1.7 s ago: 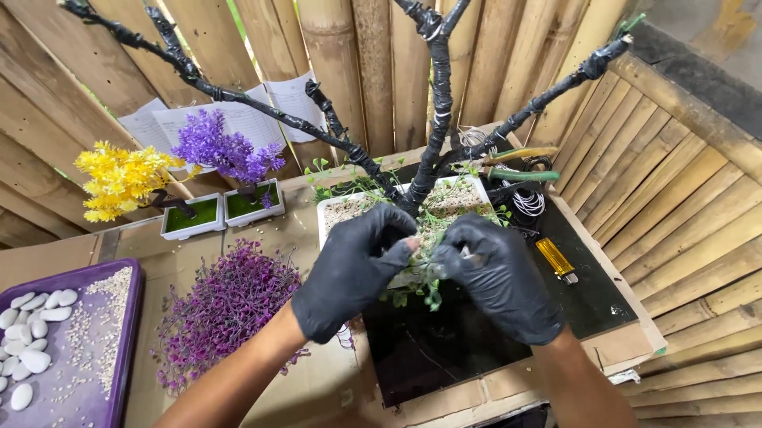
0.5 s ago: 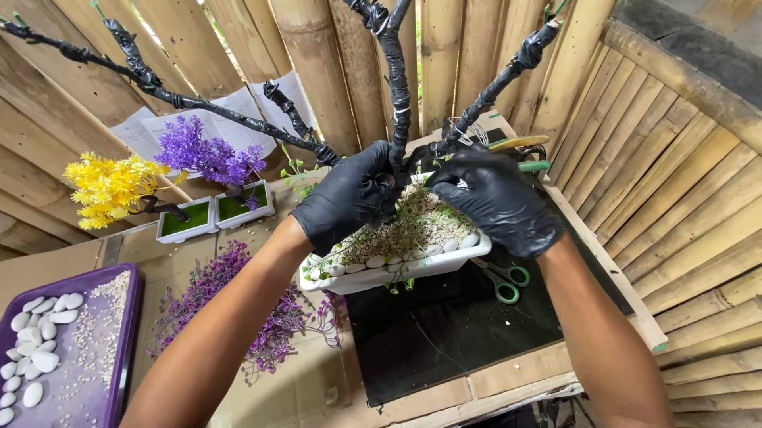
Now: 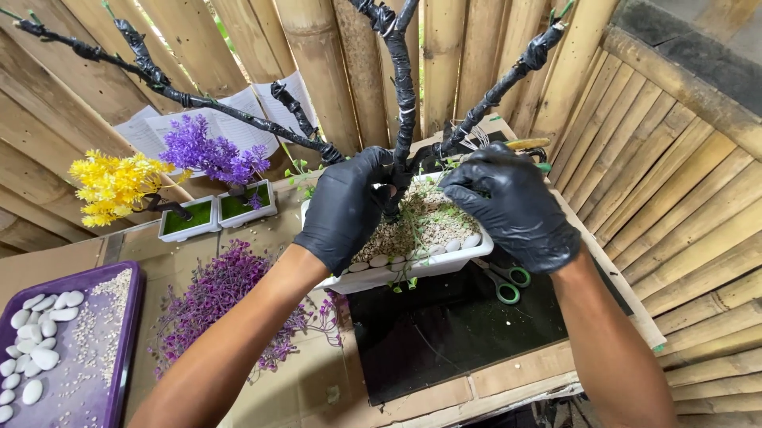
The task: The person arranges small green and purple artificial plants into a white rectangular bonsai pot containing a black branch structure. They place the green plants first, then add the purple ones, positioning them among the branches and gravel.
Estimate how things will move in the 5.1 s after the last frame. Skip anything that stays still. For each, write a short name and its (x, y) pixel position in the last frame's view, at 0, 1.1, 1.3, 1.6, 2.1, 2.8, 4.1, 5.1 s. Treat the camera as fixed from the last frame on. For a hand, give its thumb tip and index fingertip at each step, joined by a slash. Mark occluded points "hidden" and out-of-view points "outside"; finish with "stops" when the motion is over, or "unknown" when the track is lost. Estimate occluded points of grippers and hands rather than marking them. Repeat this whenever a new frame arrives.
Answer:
green leafy artificial sprig: (412, 232) (394, 243) (386, 256) (386, 254) (396, 256) (394, 256) (388, 253) (386, 250)
left hand: (396, 189)/(400, 179) (325, 183)/(324, 172) (312, 179)/(343, 151) (336, 188)/(327, 177) (377, 220)/(369, 219) (373, 213)/(372, 205) (370, 210)/(382, 195) (372, 210)/(383, 181)
right hand: (440, 183)/(442, 179) (411, 210)/(409, 205) (395, 227)/(400, 224) (382, 219)/(389, 222) (386, 210)/(385, 213) (384, 206)/(385, 205) (377, 191)/(388, 205) (371, 201)/(385, 201)

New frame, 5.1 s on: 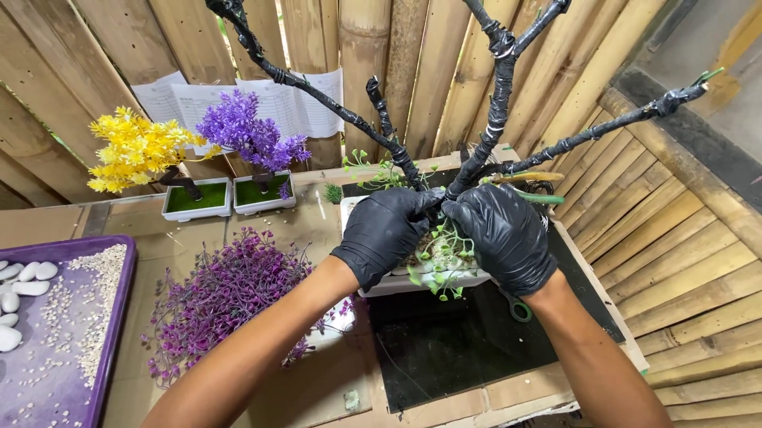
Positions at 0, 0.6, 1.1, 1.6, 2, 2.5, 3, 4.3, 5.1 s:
green leafy artificial sprig: (443, 258) (455, 258) (445, 260) (449, 261) (446, 259) (454, 261) (453, 258) (459, 258) (452, 260)
left hand: (428, 218)/(441, 191) (422, 209)/(437, 196) (428, 206)/(437, 199) (427, 205)/(441, 190) (428, 207)/(444, 188) (444, 222)/(430, 227) (434, 216)/(429, 223) (436, 211)/(434, 210) (443, 214)/(437, 202)
right hand: (444, 209)/(454, 211) (457, 214)/(449, 195) (452, 218)/(445, 207) (453, 214)/(445, 201) (455, 219)/(447, 207) (490, 233)/(488, 218) (479, 233)/(488, 218) (499, 251)/(502, 238) (489, 261)/(490, 248)

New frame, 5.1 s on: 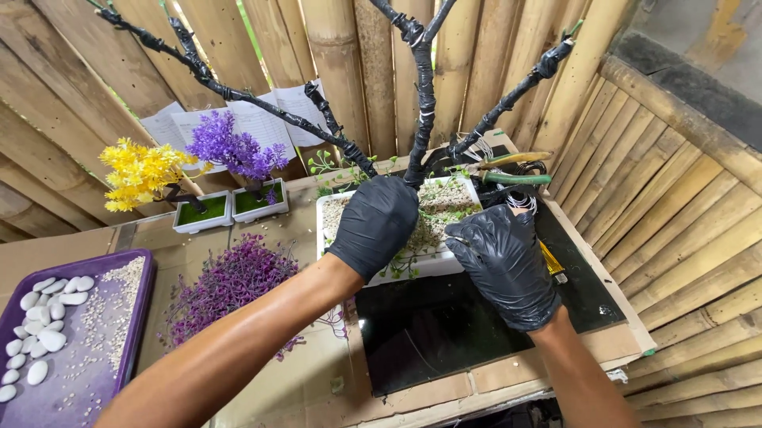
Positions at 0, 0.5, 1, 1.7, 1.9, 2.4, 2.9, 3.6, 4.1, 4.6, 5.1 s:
purple artificial flower sprig: hidden hidden hidden hidden hidden (349, 362) (354, 385) (418, 343) (431, 332) stops
purple artificial flower sprig: hidden hidden hidden hidden hidden hidden hidden hidden (280, 343) (281, 350) (340, 349)
left hand: (406, 201)/(400, 191) (403, 205)/(396, 196) (389, 227)/(379, 204) (340, 244)/(333, 206) (270, 293)/(276, 279) (290, 347)/(297, 313) (338, 354)/(346, 346) (306, 350)/(311, 348) (268, 350)/(267, 351) (270, 359)/(264, 343) (307, 382)/(301, 346)
right hand: (448, 242)/(447, 229) (443, 250)/(448, 233) (452, 242)/(449, 226) (468, 251)/(439, 233) (375, 349)/(363, 336) (354, 354)/(348, 358) (350, 387)/(349, 398) (419, 334)/(418, 325) (313, 349)/(305, 343) (315, 346)/(311, 351) (355, 359)/(357, 368)

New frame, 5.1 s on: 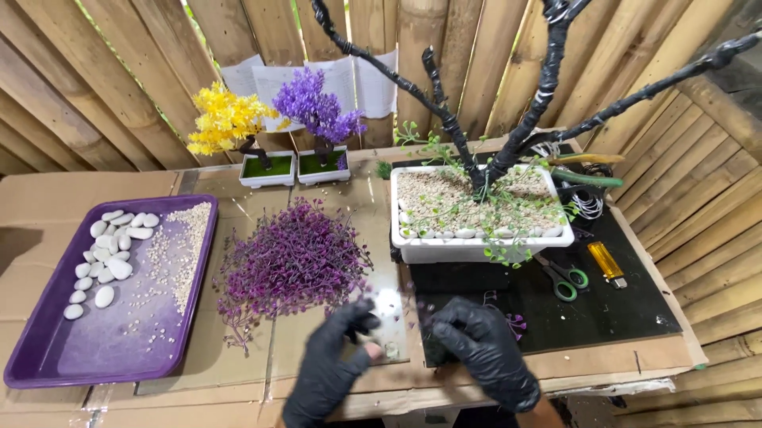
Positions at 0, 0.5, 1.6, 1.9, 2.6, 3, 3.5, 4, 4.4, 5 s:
purple artificial flower sprig: (417, 315) (473, 303) (458, 259) (437, 99) (617, 164) (618, 154) (519, 134) (519, 131) (494, 142) (532, 140)
left hand: (375, 342)/(370, 308) (477, 343)/(479, 344) (450, 266)/(454, 266) (464, 161)/(459, 163) (508, 177)/(517, 167) (458, 151)/(454, 146) (461, 159)/(455, 150) (461, 148)/(457, 140) (463, 138)/(456, 130) (442, 146)/(436, 131)
right hand: (433, 326)/(432, 335) (474, 325)/(474, 319) (502, 304)/(501, 279) (551, 246)/(556, 228) (547, 181)/(528, 178) (520, 174)/(536, 164) (478, 153)/(492, 148) (479, 153)/(487, 147) (474, 154)/(486, 149) (491, 174)/(509, 153)

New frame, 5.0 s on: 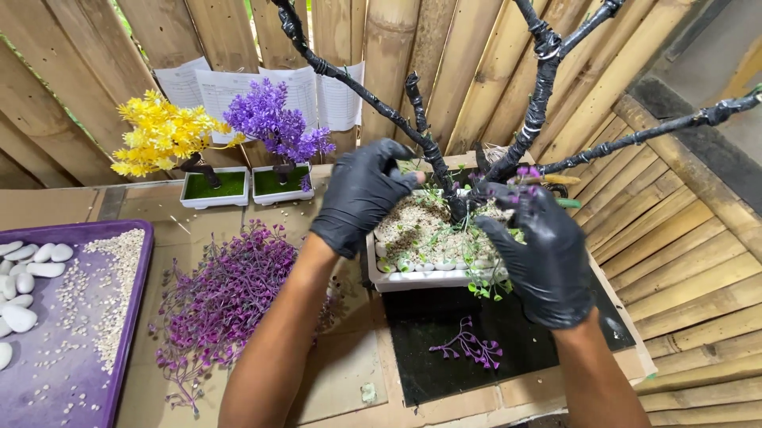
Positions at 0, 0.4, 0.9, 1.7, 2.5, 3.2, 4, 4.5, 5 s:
purple artificial flower sprig: hidden hidden (320, 311) (388, 356) (403, 157) (408, 161) (434, 183) stops
left hand: (422, 178)/(415, 161) (338, 235)/(339, 229) (305, 336)/(308, 302) (378, 396)/(370, 361) (443, 170)/(435, 169) (438, 160)/(439, 161) (445, 172)/(445, 162) (446, 182)/(444, 170) (415, 195)/(409, 177)
right hand: (477, 213)/(495, 192) (411, 328)/(401, 321) (360, 319)/(352, 338) (418, 406)/(407, 394) (540, 320)/(536, 312) (523, 316)/(515, 300) (507, 210)/(512, 195) (506, 191)/(491, 176) (524, 224)/(540, 199)

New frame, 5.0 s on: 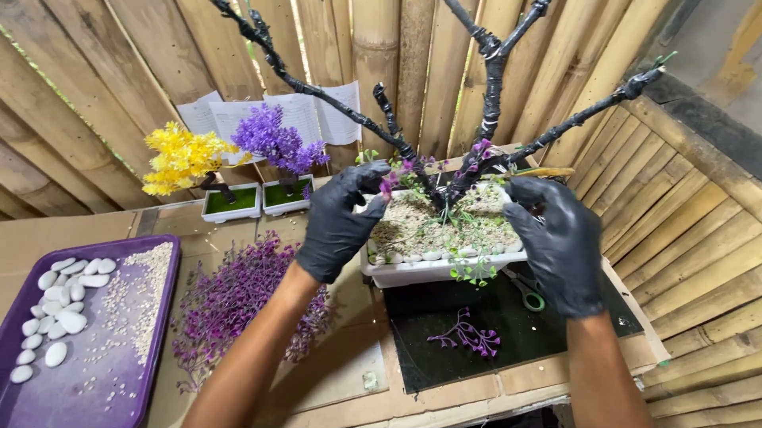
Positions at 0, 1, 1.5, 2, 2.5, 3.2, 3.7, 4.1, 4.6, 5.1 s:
purple artificial flower sprig: hidden (306, 343) (373, 368) (392, 328) (392, 328) (392, 328) (392, 328) (392, 328) hidden hidden
purple artificial flower sprig: hidden hidden hidden hidden hidden (333, 284) (339, 322) (339, 315) (378, 305) (362, 304)
left hand: (392, 190)/(385, 174) (295, 325)/(285, 286) (293, 327)/(283, 286) (295, 347)/(292, 310) (375, 396)/(379, 358) (313, 343)/(305, 283) (320, 344)/(301, 287) (343, 339)/(348, 326) (292, 330)/(304, 321) (313, 341)/(285, 299)
right hand: (491, 208)/(505, 184) (378, 328)/(361, 330) (447, 353)/(451, 357) (491, 323)/(485, 306) (486, 325)/(483, 315) (340, 303)/(338, 307) (379, 328)/(377, 329) (367, 328)/(365, 332) (407, 319)/(406, 323) (394, 326)/(394, 324)

